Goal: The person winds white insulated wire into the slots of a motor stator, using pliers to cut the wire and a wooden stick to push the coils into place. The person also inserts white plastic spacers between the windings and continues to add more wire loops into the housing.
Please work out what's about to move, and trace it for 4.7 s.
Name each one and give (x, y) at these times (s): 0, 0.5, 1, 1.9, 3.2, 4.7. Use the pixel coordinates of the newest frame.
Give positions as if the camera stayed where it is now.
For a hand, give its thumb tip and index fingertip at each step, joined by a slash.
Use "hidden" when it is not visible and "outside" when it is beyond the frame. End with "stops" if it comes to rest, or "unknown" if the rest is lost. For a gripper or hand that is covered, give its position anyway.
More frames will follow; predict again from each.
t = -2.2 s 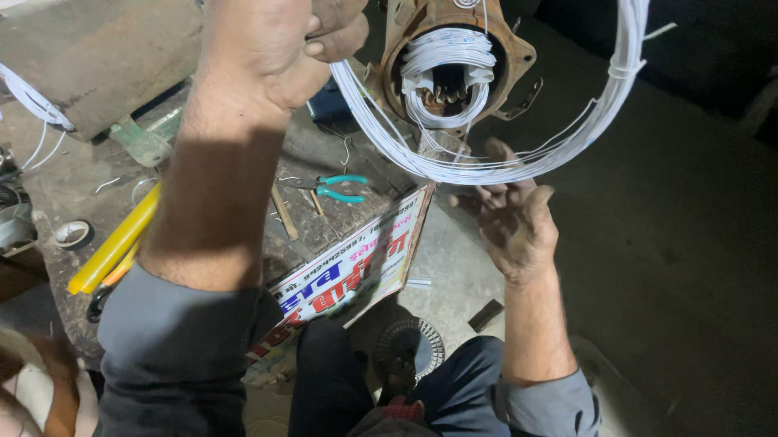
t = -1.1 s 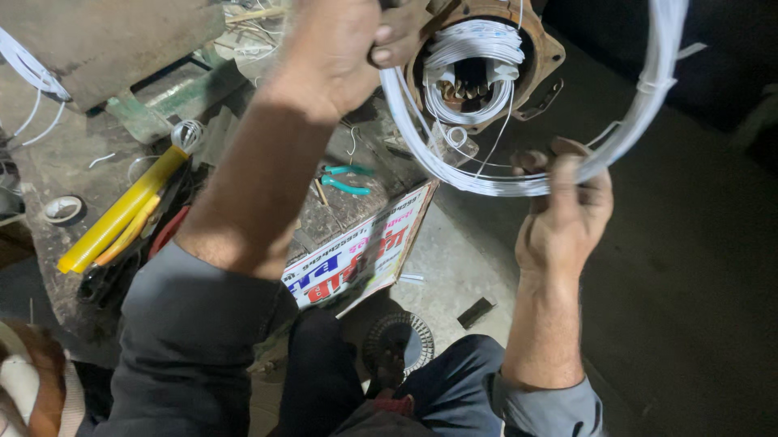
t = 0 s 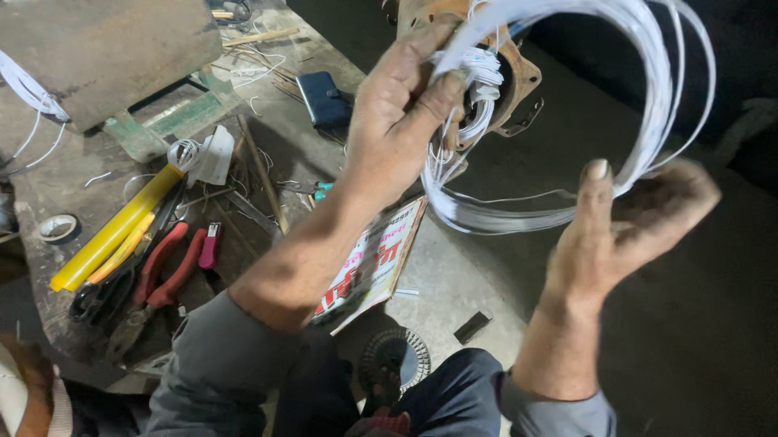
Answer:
large coil of white insulated wire: (550, 112) (568, 125) (536, 155) (533, 145) (477, 194) (452, 202)
left hand: (463, 80)/(461, 38) (499, 144)/(477, 51) (541, 107)/(547, 67) (445, 154)/(443, 114) (421, 172)/(447, 136) (438, 138)/(455, 146)
right hand: (604, 160)/(652, 160) (687, 112)/(707, 64) (623, 130)/(653, 95) (669, 100)/(631, 108) (529, 139)/(518, 135) (501, 169)/(518, 149)

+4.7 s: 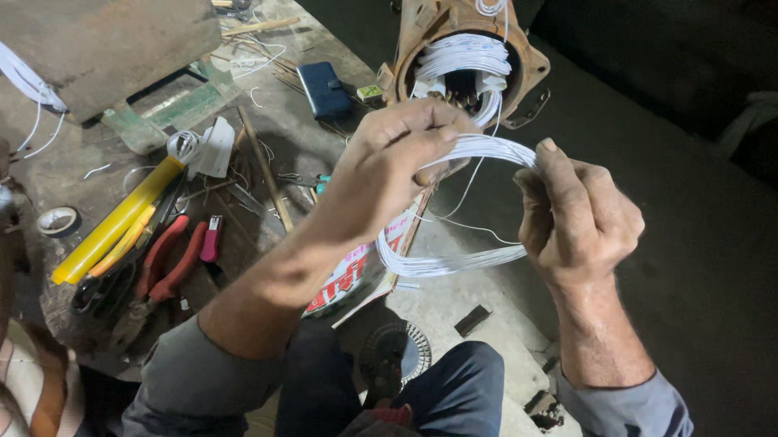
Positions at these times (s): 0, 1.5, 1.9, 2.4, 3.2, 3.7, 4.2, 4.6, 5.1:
large coil of white insulated wire: (466, 204) (465, 131) (470, 120) (546, 138) outside outside outside hidden hidden
left hand: (450, 128)/(470, 138) (395, 24)/(403, 59) (411, 16)/(429, 10) (586, 80)/(553, 93) outside unknown
right hand: (523, 165)/(546, 141) (539, 195)/(531, 184) (556, 186)/(543, 181) (609, 166)/(635, 173) outside outside outside unknown

